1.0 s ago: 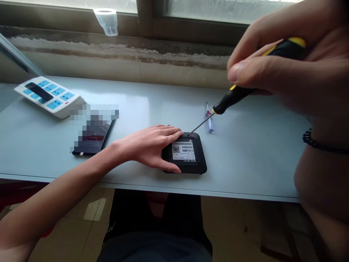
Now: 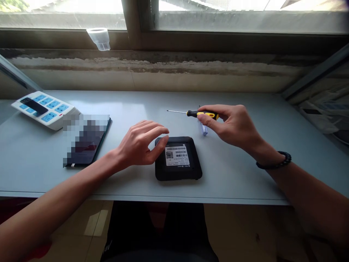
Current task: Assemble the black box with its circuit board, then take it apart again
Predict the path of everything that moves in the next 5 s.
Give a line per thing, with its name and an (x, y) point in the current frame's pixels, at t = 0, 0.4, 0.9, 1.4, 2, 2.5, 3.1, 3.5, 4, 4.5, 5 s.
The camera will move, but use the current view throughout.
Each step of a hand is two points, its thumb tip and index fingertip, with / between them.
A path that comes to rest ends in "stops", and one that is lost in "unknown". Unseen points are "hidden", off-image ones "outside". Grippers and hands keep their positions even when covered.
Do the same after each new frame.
black and yellow screwdriver: (196, 114) (198, 112) (210, 112) (221, 111) (213, 120) (212, 122) (208, 120) stops
clear-handled flat screwdriver with red collar: (203, 127) (203, 127) (203, 127) (203, 127) (203, 127) (203, 127) (202, 121) (197, 119) (200, 99) (212, 109) (214, 135)
left hand: (166, 137)/(169, 135) (170, 148)/(174, 142) (177, 175)/(187, 140) (178, 181)/(186, 138) (179, 185)/(190, 133) (179, 187)/(191, 134) (179, 182)/(191, 136) stops

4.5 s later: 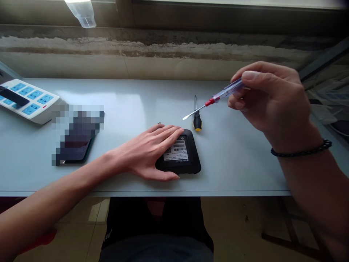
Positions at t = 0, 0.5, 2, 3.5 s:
clear-handled flat screwdriver with red collar: (217, 98) (223, 131) (222, 140) (243, 159)
right hand: (236, 79)/(234, 82) (229, 107)/(227, 113) (222, 123)/(229, 130) (240, 165)/(245, 169)

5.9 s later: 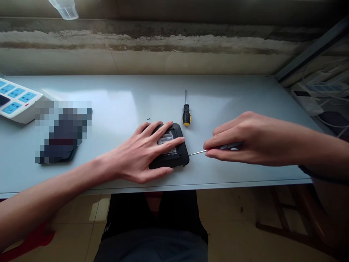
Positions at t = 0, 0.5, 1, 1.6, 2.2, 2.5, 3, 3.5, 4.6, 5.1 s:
clear-handled flat screwdriver with red collar: (213, 149) (214, 150) (210, 149) (212, 149) (212, 138) (211, 136) (194, 139) (209, 137) (203, 142) (207, 143)
left hand: (170, 169)/(183, 141) (172, 173)/(180, 134) (180, 168)/(177, 129) (179, 168)/(175, 125) (180, 168)/(175, 124) (180, 167)/(175, 125) (179, 167)/(179, 124) stops
right hand: (207, 152)/(211, 159) (207, 152)/(208, 159) (204, 153)/(208, 160) (210, 151)/(210, 156) (206, 139)/(218, 146) (205, 138)/(223, 143) (219, 131)/(226, 135) (203, 138)/(219, 144) (205, 142)/(224, 151) (202, 140)/(222, 150)

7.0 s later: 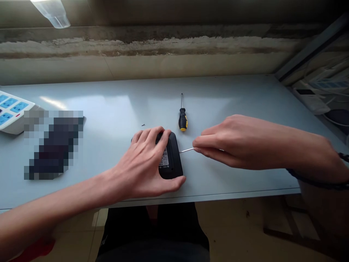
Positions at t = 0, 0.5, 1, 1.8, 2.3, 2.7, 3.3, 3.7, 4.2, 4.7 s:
clear-handled flat screwdriver with red collar: (198, 148) (199, 143) hidden hidden (181, 147) (185, 147) (191, 146) (198, 146) (211, 149) (209, 165)
left hand: (182, 176)/(170, 138) (181, 175)/(170, 136) (181, 175)/(171, 135) (180, 173)/(174, 141) (180, 173)/(174, 135) (179, 172)/(174, 138) (181, 173)/(172, 133) (181, 174)/(172, 131) (179, 179)/(175, 136) (152, 188)/(167, 142)

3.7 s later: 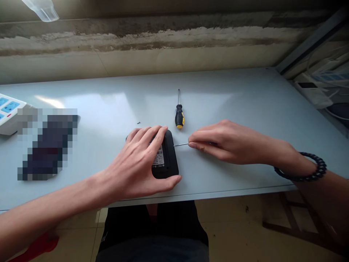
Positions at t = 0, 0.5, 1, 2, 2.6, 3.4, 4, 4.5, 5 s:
clear-handled flat screwdriver with red collar: (195, 143) (208, 147) (206, 164) (200, 179) (199, 179) (181, 186) (168, 188) (174, 188) (176, 181)
left hand: (177, 173)/(168, 129) (175, 178)/(172, 134) (149, 187)/(164, 140) (146, 181)/(151, 141) (144, 182)/(148, 139) (141, 189)/(149, 138) (144, 194)/(148, 135) (147, 187)/(147, 133) (149, 188)/(148, 134)
right hand: (192, 145)/(202, 152) (206, 149)/(214, 155) (203, 168)/(212, 172) (198, 181)/(216, 191) (195, 181)/(199, 185) (182, 190)/(200, 207) (174, 193)/(186, 212) (179, 194)/(197, 218) (180, 188)/(193, 203)

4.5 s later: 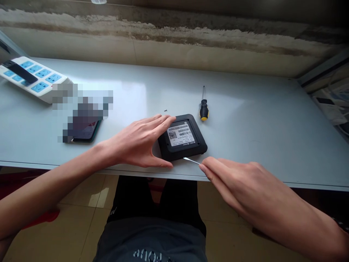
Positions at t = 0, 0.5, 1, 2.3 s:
right hand: (206, 170)/(222, 189) (204, 167)/(214, 181) (201, 161)/(205, 168) (207, 165)/(215, 176)

